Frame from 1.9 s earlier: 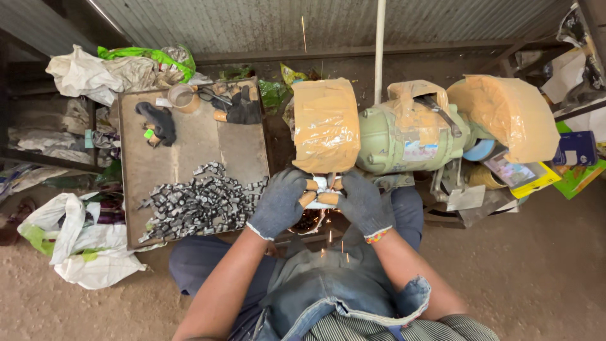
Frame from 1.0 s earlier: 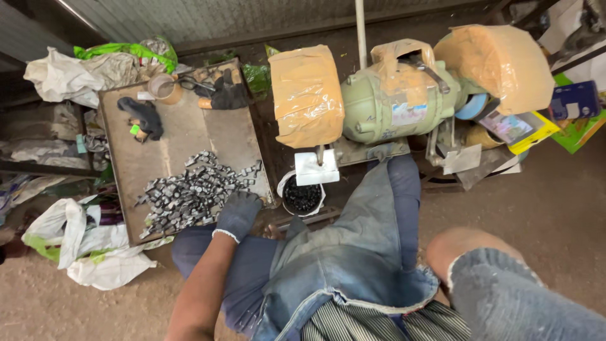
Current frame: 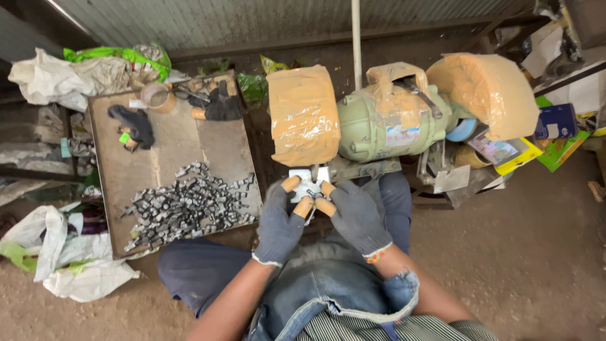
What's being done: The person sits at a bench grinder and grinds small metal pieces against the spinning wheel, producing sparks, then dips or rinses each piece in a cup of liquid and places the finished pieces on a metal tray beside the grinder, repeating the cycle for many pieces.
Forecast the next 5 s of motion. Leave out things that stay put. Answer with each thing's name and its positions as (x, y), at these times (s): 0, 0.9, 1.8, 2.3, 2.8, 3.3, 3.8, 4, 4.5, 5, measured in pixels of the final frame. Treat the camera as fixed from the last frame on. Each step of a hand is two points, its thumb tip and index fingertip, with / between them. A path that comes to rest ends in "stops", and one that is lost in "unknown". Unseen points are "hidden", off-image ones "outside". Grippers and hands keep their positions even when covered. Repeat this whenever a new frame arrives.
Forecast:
small metal piece: (314, 194) (309, 180) hidden hidden hidden hidden hidden hidden hidden hidden
small metal piece: hidden hidden hidden (308, 203) (314, 180) (308, 181) hidden hidden hidden hidden
small metal piece: hidden hidden hidden hidden hidden hidden hidden hidden (307, 191) (313, 180)
left hand: (307, 200)/(296, 180) (296, 187)/(294, 180) (241, 223)/(246, 209) (302, 214)/(290, 186) (307, 189)/(301, 178) (297, 189)/(295, 179) (269, 218)/(276, 209) (248, 206)/(253, 197) (304, 201)/(297, 185) (302, 187)/(301, 176)
right hand: (321, 206)/(323, 189) (309, 190)/(312, 175) (310, 233)/(315, 221) (313, 212)/(315, 192) (316, 189)/(317, 174) (305, 189)/(310, 174) (316, 223)/(318, 208) (314, 228)/(316, 214) (314, 205)/(318, 188) (315, 190)/(316, 173)

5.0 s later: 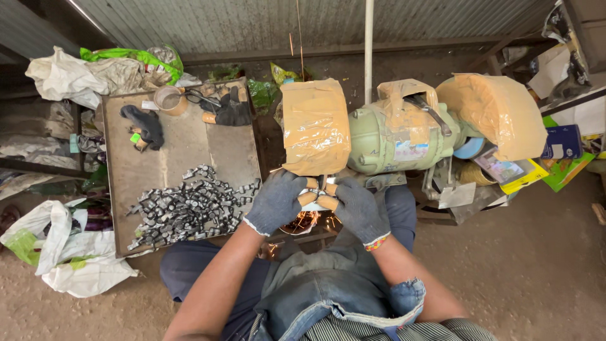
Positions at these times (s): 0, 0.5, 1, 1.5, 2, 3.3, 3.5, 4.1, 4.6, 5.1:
left hand: (310, 198)/(310, 187) (300, 199)/(301, 189) (278, 222)/(282, 214) (302, 237)/(292, 202) (316, 196)/(315, 182) (264, 191)/(259, 173) (258, 193)/(258, 176) (312, 210)/(307, 191) (311, 199)/(311, 187) (302, 199)/(300, 190)
right hand: (323, 201)/(325, 185) (313, 200)/(321, 188) (319, 234)/(324, 220) (310, 251)/(306, 225) (322, 201)/(329, 188) (319, 238)/(325, 227) (318, 241)/(323, 228) (325, 210)/(331, 195) (320, 200)/(326, 185) (311, 198)/(323, 188)

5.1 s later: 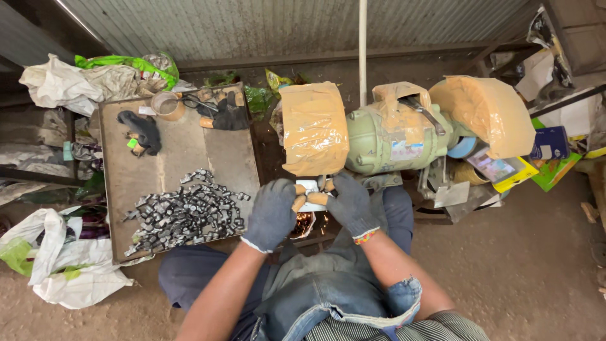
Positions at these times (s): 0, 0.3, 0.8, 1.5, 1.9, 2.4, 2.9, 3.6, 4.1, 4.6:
small metal piece: (313, 190) (314, 229) hidden hidden hidden hidden hidden hidden hidden hidden
small metal piece: (242, 196) (242, 196) (274, 194) (321, 191) (317, 190) (317, 217) hidden hidden hidden hidden
small metal piece: hidden hidden hidden hidden hidden hidden hidden (321, 191) (317, 191) (317, 222)
left hand: (302, 200)/(300, 192) (307, 236)/(306, 224) (273, 205)/(265, 189) (317, 196)/(315, 183) (305, 196)/(307, 186) (310, 230)/(310, 220) (242, 209)/(246, 205) (314, 194)/(312, 180) (303, 197)/(302, 189) (309, 230)/(303, 219)
right hand: (311, 199)/(323, 189) (319, 236)/(323, 220) (314, 241)/(313, 217) (323, 202)/(326, 188) (317, 199)/(320, 186) (320, 224)/(328, 210) (319, 236)/(322, 224) (324, 202)/(327, 189) (315, 200)/(318, 186) (319, 228)/(324, 212)

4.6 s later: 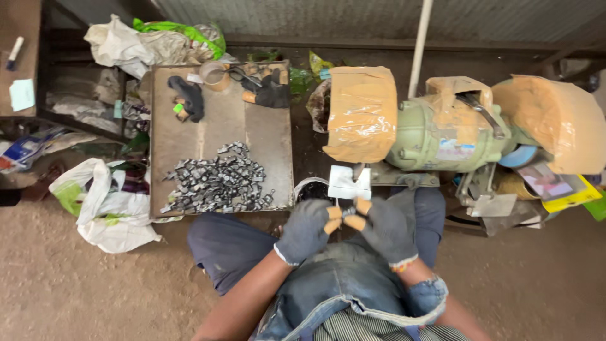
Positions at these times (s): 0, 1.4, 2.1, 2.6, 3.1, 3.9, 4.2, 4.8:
small metal piece: hidden (355, 182) (338, 214) hidden hidden hidden hidden hidden
left hand: (339, 218)/(334, 206) (334, 188)/(344, 178) (327, 220)/(325, 210) (299, 201)/(308, 190) (349, 189)/(345, 171) (336, 188)/(332, 177) (319, 218)/(318, 206) (302, 192)/(295, 190)
right hand: (349, 218)/(356, 203) (356, 189)/(360, 177) (349, 225)/(349, 212) (339, 224)/(341, 207) (356, 197)/(362, 184) (345, 186)/(357, 177) (348, 222)/(351, 209) (346, 230)/(352, 209)

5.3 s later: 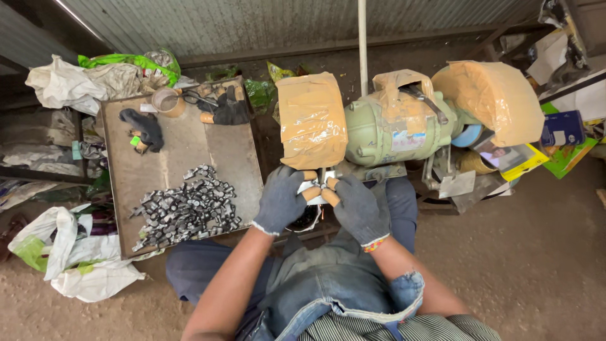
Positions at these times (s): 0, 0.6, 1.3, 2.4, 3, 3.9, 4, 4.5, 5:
small metal piece: hidden hidden hidden (320, 185) (318, 207) hidden hidden hidden hidden
small metal piece: hidden hidden hidden hidden hidden (315, 201) (321, 189) (320, 186) (316, 184)
left hand: (316, 190)/(312, 176) (306, 193)/(304, 183) (240, 208)/(225, 200) (312, 193)/(313, 182) (312, 221)/(308, 211) (309, 208)/(299, 196) (315, 201)/(302, 183) (309, 193)/(312, 182) (305, 193)/(300, 182)
right hand: (328, 196)/(328, 183) (316, 191)/(320, 179) (323, 229)/(328, 217) (321, 193)/(322, 179) (320, 216)/(325, 200) (320, 213)/(322, 194) (325, 200)/(330, 184) (322, 194)/(324, 179) (316, 193)/(323, 181)

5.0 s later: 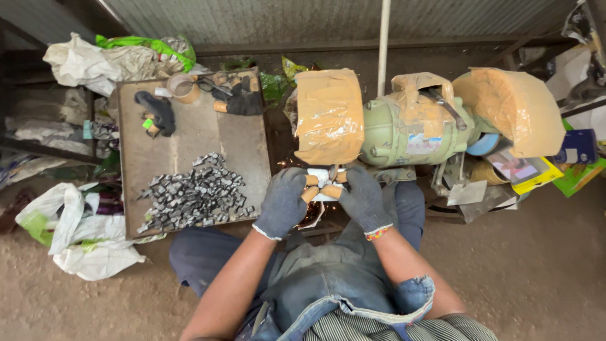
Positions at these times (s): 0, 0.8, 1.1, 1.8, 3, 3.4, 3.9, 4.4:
small metal piece: hidden hidden (323, 204) (332, 183) (316, 213) hidden hidden hidden
left hand: (315, 190)/(311, 179) (264, 205)/(261, 189) (315, 206)/(303, 182) (330, 188)/(322, 174) (301, 216)/(299, 205) (248, 199)/(246, 184) (287, 219)/(299, 195) (327, 187)/(324, 174)
right hand: (325, 191)/(333, 179) (323, 230)/(326, 210) (327, 216)/(328, 202) (337, 192)/(340, 179) (331, 219)/(338, 201) (331, 226)/(337, 207) (323, 227)/(329, 203) (336, 193)/(339, 182)

